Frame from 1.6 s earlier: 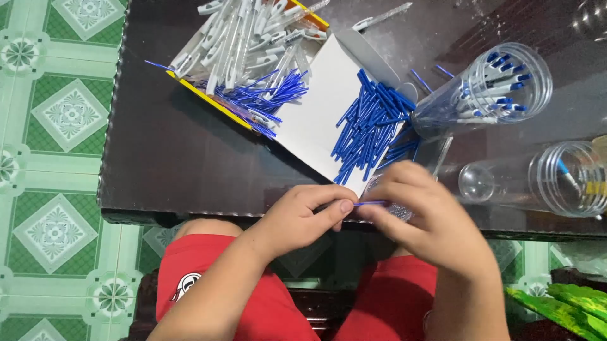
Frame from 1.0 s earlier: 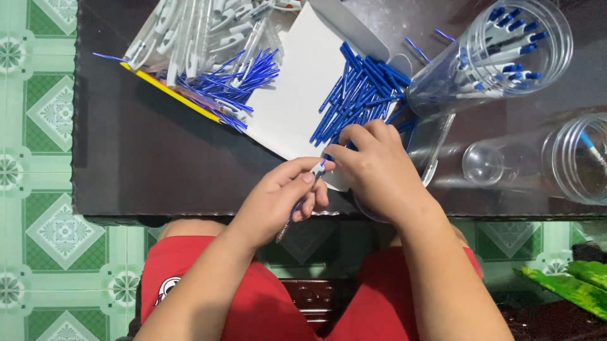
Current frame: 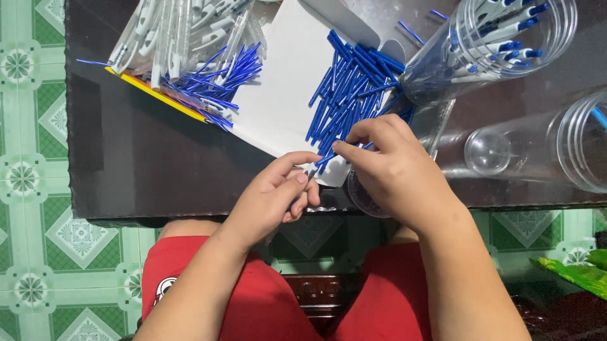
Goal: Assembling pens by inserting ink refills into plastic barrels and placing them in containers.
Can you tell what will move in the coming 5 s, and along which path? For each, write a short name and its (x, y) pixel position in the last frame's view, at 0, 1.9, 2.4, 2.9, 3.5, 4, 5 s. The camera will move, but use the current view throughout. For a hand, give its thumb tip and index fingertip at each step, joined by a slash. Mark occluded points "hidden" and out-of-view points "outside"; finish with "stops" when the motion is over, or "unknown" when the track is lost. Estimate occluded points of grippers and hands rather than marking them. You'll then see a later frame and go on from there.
clear pen barrel with white clip: (302, 185) outside (542, 56) hidden hidden hidden hidden
left hand: (306, 174)/(324, 160) (328, 201)/(344, 198) (334, 214)/(351, 215) (333, 213)/(343, 216) (328, 237)/(314, 246) (320, 240)/(319, 242) (340, 228)/(311, 235)
right hand: (354, 152)/(336, 145) outside outside (371, 142)/(349, 121) (265, 72)/(256, 66) (218, 42)/(223, 42) (230, 106)/(232, 99)

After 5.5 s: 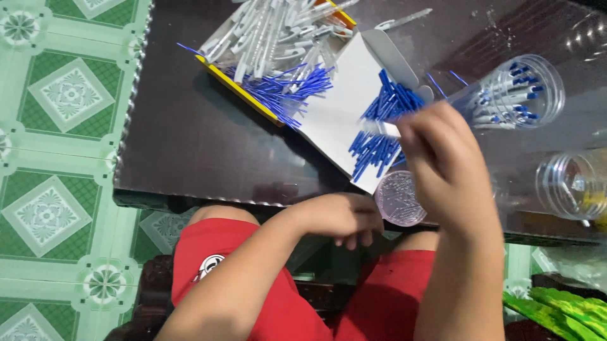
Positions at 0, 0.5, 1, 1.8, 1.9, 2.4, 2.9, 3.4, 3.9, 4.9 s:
clear pen barrel with white clip: (394, 130) (372, 197) (363, 199) (368, 204) (369, 203) (371, 205) (379, 212) (379, 213) (379, 213) (355, 197)
left hand: (383, 222)/(379, 234) (375, 204)/(384, 204) (366, 206)/(375, 191) (373, 208)/(381, 196) (374, 205)/(384, 194) (378, 205)/(387, 196) (386, 215)/(401, 212) (385, 217)/(401, 212) (385, 217)/(399, 211) (364, 188)/(382, 174)
right hand: (401, 137)/(390, 136) (406, 199)/(401, 188) (394, 198)/(389, 192) (402, 198)/(401, 197) (406, 197)/(404, 194) (397, 207)/(391, 196) (517, 176)/(505, 156) (511, 177)/(496, 159) (498, 178)/(479, 159) (374, 169)/(377, 153)

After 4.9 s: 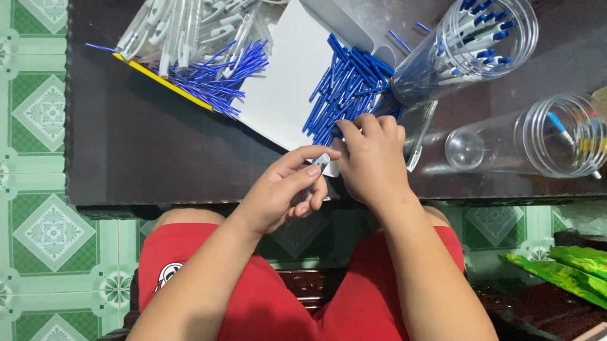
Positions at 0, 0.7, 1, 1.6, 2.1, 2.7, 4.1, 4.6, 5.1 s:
clear pen barrel with white clip: (309, 178) (314, 179) (315, 176) (312, 179) (309, 180) (311, 186) (327, 191) (330, 182) (596, 33)
blue plastic tube: hidden hidden hidden hidden (358, 130) (343, 145) hidden hidden hidden
left hand: (316, 167)/(337, 149) (320, 166)/(338, 149) (321, 166)/(339, 150) (320, 164)/(338, 149) (320, 165)/(337, 148) (320, 167)/(339, 164) (324, 190)/(331, 205) (330, 185)/(341, 176) (323, 176)/(338, 172)
right hand: (338, 143)/(340, 126) (341, 132)/(344, 117) (342, 135)/(349, 114) (358, 126)/(366, 128) (351, 138)/(365, 99) (350, 143)/(352, 127) (341, 185)/(324, 170) (343, 166)/(330, 149) outside

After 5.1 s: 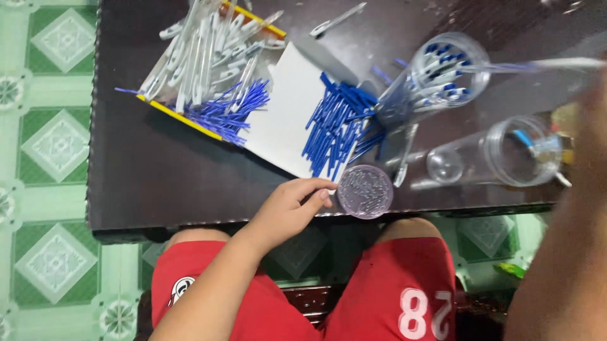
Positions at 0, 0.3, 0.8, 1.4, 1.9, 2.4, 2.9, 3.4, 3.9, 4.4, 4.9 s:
clear pen barrel with white clip: hidden hidden hidden hidden hidden hidden hidden (186, 70) (198, 151) (216, 244) (323, 269)
thin blue ink refill: hidden hidden hidden hidden hidden hidden hidden hidden hidden (262, 88) (323, 139)
left hand: (324, 192)/(336, 188) (323, 188)/(334, 185) (317, 174)/(328, 176) (315, 172)/(326, 175) (310, 186)/(316, 185) (194, 89)/(179, 89) (194, 98)/(179, 94) (181, 107)/(168, 101) (168, 184)/(156, 173) (164, 269)/(173, 250) (333, 225)/(343, 225)
right hand: (598, 33)/(580, 65) (482, 20)/(490, 22) (447, 140)/(447, 138) (463, 71)/(471, 65) (353, 132)/(353, 131) (355, 140)/(355, 138) (347, 137)/(346, 135) (346, 137)/(343, 134) (271, 110)/(273, 96) (277, 81)/(279, 77) (395, 182)/(388, 172)

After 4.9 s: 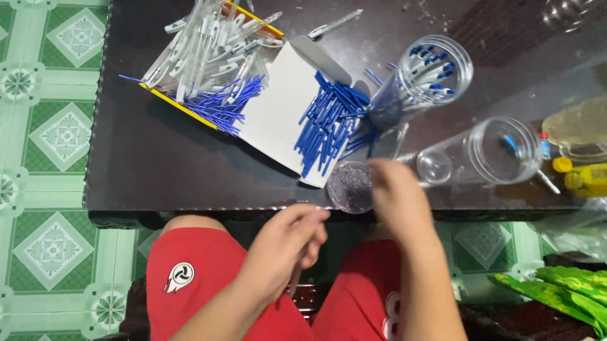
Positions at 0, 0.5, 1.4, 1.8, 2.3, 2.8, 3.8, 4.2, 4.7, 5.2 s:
clear pen barrel with white clip: (302, 258) (323, 219) (331, 217) (327, 210) (323, 203) (320, 205) (319, 219) (313, 213) (306, 204) (306, 202)
thin blue ink refill: (309, 135) (358, 179) (377, 180) (372, 178) hidden hidden hidden hidden hidden (326, 176)
left hand: (313, 215)/(324, 217) (325, 216)/(332, 215) (334, 214)/(344, 215) (329, 208)/(339, 208) (326, 201)/(335, 199) (327, 202)/(336, 197) (332, 218)/(337, 221) (326, 211)/(335, 213) (317, 201)/(328, 197) (316, 201)/(328, 202)
right hand: (377, 178)/(371, 169) (351, 190)/(341, 187) (347, 187)/(345, 179) (345, 187)/(352, 186) (349, 182)/(344, 175) (355, 189)/(346, 181) (338, 213)/(331, 207) (327, 200)/(326, 186) (321, 143)/(312, 135) (361, 125)/(351, 120)

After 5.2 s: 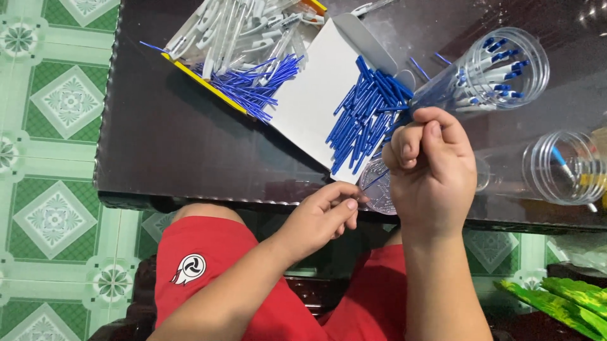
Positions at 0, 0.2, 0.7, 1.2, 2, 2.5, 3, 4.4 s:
clear pen barrel with white clip: (341, 203) (340, 202) (340, 201) (338, 199) (329, 194) (322, 189) (326, 191) (309, 191)
thin blue ink refill: (377, 180) (374, 179) (369, 182) (373, 182) (346, 174) (336, 173) hidden hidden
blue plastic tube: hidden hidden hidden hidden hidden (344, 159) (346, 173) hidden
left hand: (354, 203)/(366, 204) (352, 203)/(363, 204) (352, 201)/(359, 201) (349, 199)/(358, 197) (336, 189)/(347, 192) (327, 183)/(339, 185) (335, 192)/(341, 197) (314, 197)/(316, 183)
right hand: (428, 125)/(418, 118) (421, 127)/(409, 120) (415, 132)/(402, 125) (421, 134)/(410, 127) (358, 152)/(341, 143) (357, 149)/(346, 146) (369, 175)/(346, 167) (329, 176)/(326, 182)

